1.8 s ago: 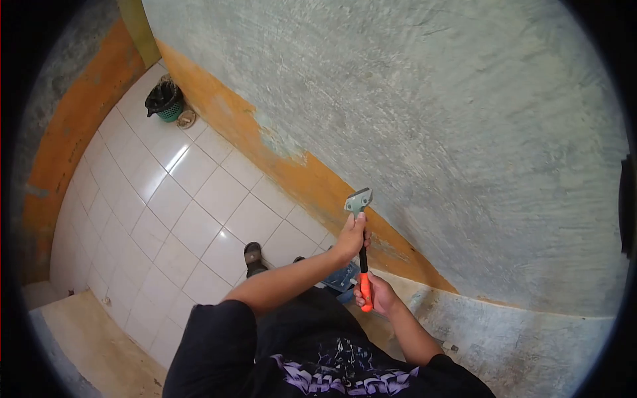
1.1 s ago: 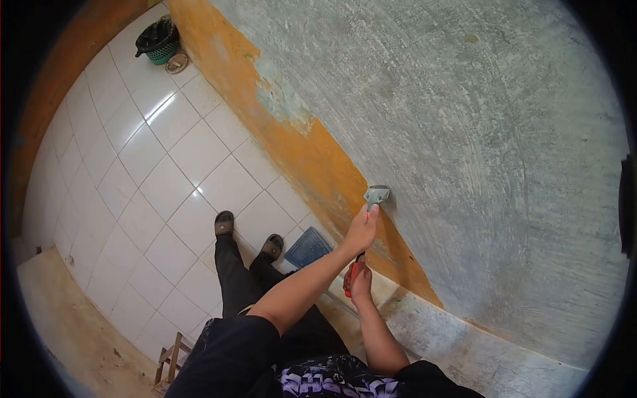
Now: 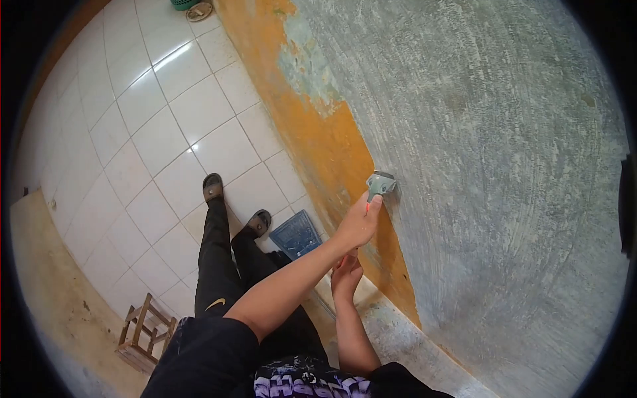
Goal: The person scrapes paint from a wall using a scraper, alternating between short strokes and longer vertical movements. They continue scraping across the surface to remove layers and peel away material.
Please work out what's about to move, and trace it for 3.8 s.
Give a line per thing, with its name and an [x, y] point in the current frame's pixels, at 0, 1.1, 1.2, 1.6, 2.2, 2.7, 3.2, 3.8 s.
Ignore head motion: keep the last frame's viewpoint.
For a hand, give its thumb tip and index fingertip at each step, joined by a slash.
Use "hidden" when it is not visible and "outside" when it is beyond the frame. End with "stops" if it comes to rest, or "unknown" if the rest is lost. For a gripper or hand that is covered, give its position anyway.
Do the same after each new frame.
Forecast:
paint scraper with black and orange handle: [358, 229] [353, 218] [357, 233] [357, 238] [345, 218] [353, 226] [353, 235] [353, 232]
left hand: [378, 197]/[377, 195] [368, 170]/[368, 184] [373, 191]/[374, 202] [376, 197]/[376, 206] [365, 167]/[368, 185] [373, 173]/[371, 189] [376, 185]/[373, 201] [377, 183]/[374, 196]
right hand: [354, 250]/[341, 265] [347, 234]/[333, 252] [350, 249]/[335, 264] [352, 251]/[339, 265] [338, 240]/[328, 243] [348, 249]/[336, 253] [346, 257]/[334, 261] [345, 253]/[333, 257]

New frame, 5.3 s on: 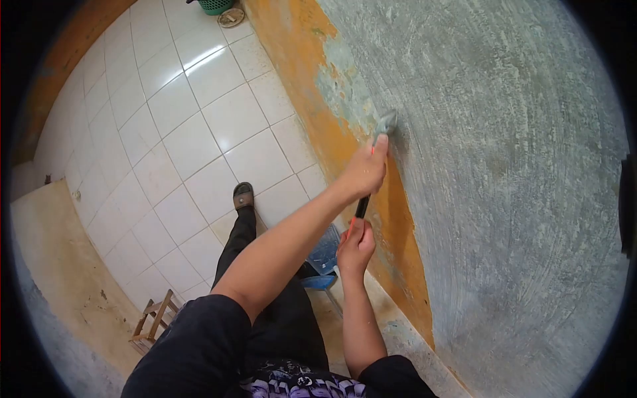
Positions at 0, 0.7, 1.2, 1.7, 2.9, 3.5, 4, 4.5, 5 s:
paint scraper with black and orange handle: [366, 195] [356, 176] [346, 144] [349, 147] [342, 134] [335, 130] [329, 99] [328, 107] [320, 88]
left hand: [383, 134]/[386, 158] [374, 115]/[378, 139] [358, 80]/[365, 105] [363, 86]/[367, 111] [351, 72]/[362, 100] [354, 66]/[359, 99] [339, 38]/[352, 71] [342, 43]/[350, 75] [329, 29]/[344, 58]
right hand: [358, 218]/[349, 224] [348, 205]/[338, 212] [338, 175]/[329, 183] [341, 178]/[333, 187] [336, 164]/[327, 173] [325, 158]/[314, 169] [321, 131]/[312, 144] [318, 137]/[308, 147] [312, 120]/[303, 131]

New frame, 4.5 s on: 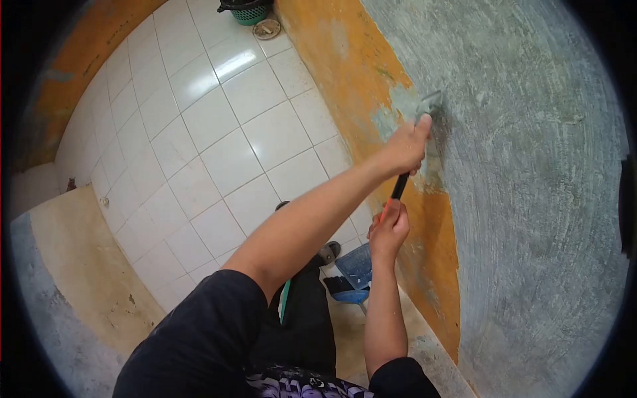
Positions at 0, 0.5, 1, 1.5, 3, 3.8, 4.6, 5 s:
paint scraper with black and orange handle: [406, 171] [400, 151] [395, 152] [389, 113] [385, 129] [370, 110] [353, 67] [346, 50]
left hand: [426, 111]/[426, 138] [413, 90]/[421, 119] [413, 90]/[417, 118] [397, 52]/[403, 80] [398, 72]/[413, 92] [383, 53]/[398, 76] [360, 14]/[378, 33] [353, 0]/[371, 21]
right hand: [394, 198]/[382, 205] [390, 182]/[379, 190] [386, 180]/[375, 187] [385, 143]/[373, 154] [383, 160]/[360, 179] [369, 139]/[345, 159] [356, 91]/[336, 114] [349, 75]/[328, 97]

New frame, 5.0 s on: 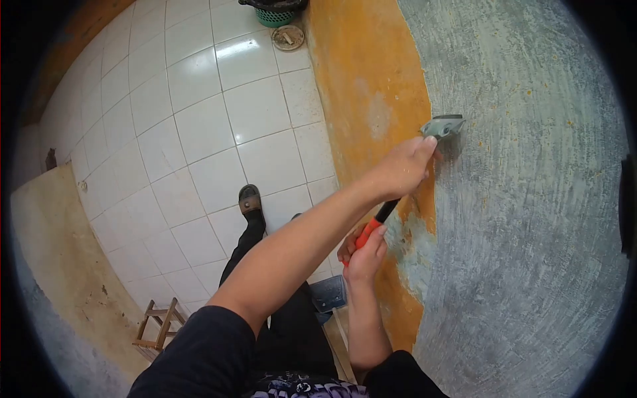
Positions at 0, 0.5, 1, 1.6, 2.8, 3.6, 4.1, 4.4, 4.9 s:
paint scraper with black and orange handle: [394, 199] [394, 204] [391, 199] [390, 184] [385, 177] [382, 146] [381, 142] [379, 107] [385, 89]
left hand: [432, 140]/[434, 163] [429, 142]/[432, 169] [430, 141]/[428, 172] [429, 128]/[426, 156] [427, 112]/[425, 142] [420, 81]/[421, 116] [418, 76]/[419, 109] [413, 45]/[417, 77] [410, 24]/[419, 59]
right hand: [387, 227]/[357, 237] [389, 230]/[361, 240] [382, 230]/[350, 241] [377, 215]/[343, 226] [374, 203]/[339, 215] [374, 176]/[339, 192] [373, 175]/[340, 189] [373, 138]/[339, 156] [379, 124]/[348, 142]

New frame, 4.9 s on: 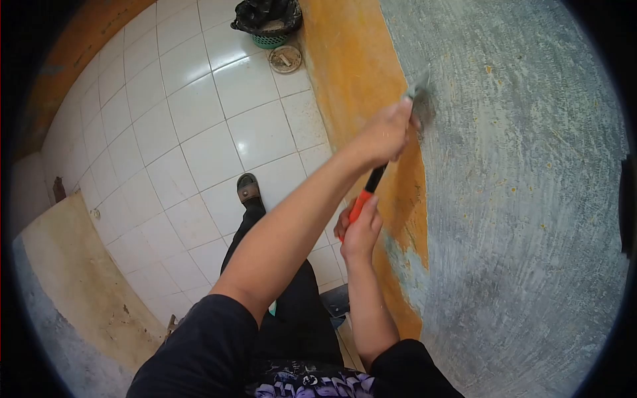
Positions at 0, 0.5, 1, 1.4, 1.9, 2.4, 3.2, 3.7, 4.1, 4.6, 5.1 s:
paint scraper with black and orange handle: [382, 165] [385, 205] [382, 161] [379, 212] [375, 176] [372, 170] [366, 157] [358, 136] [372, 210] [369, 192] [361, 111]
left hand: [409, 97]/[416, 128] [415, 143]/[418, 169] [411, 88]/[416, 118] [414, 148]/[415, 173] [404, 112]/[408, 141] [404, 104]/[404, 130] [403, 95]/[402, 121] [395, 73]/[395, 101] [411, 148]/[409, 173] [408, 128]/[405, 154] [387, 45]/[395, 77]
right hand: [377, 196]/[350, 210] [382, 232]/[354, 247] [379, 192]/[349, 207] [376, 235]/[350, 245] [371, 203]/[344, 221] [367, 196]/[338, 211] [362, 183]/[332, 199] [351, 161]/[320, 178] [367, 231]/[339, 242] [365, 213]/[337, 224] [358, 141]/[329, 159]

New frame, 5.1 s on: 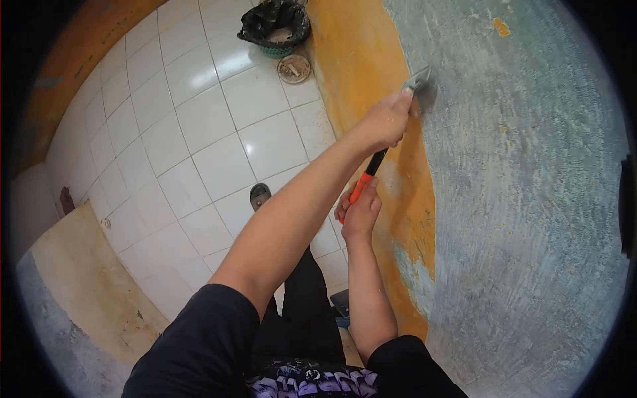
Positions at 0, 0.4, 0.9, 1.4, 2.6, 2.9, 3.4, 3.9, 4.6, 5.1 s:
paint scraper with black and orange handle: [381, 152] [384, 208] [380, 194] [377, 160] [391, 154] [380, 138] [373, 100] [370, 99] stops
left hand: [409, 89]/[413, 117] [421, 150]/[418, 172] [420, 135]/[415, 155] [412, 100]/[411, 125] [416, 91]/[416, 118] [409, 75]/[410, 103] [397, 40]/[401, 69] [396, 35]/[401, 66] [393, 37]/[398, 66] [394, 38]/[394, 67]
right hand: [377, 178]/[351, 193] [380, 230]/[353, 238] [375, 214]/[347, 226] [374, 185]/[346, 201] [385, 190]/[363, 188] [373, 173]/[351, 173] [366, 138]/[344, 141] [362, 134]/[341, 138] [360, 133]/[338, 139] [356, 131]/[335, 138]

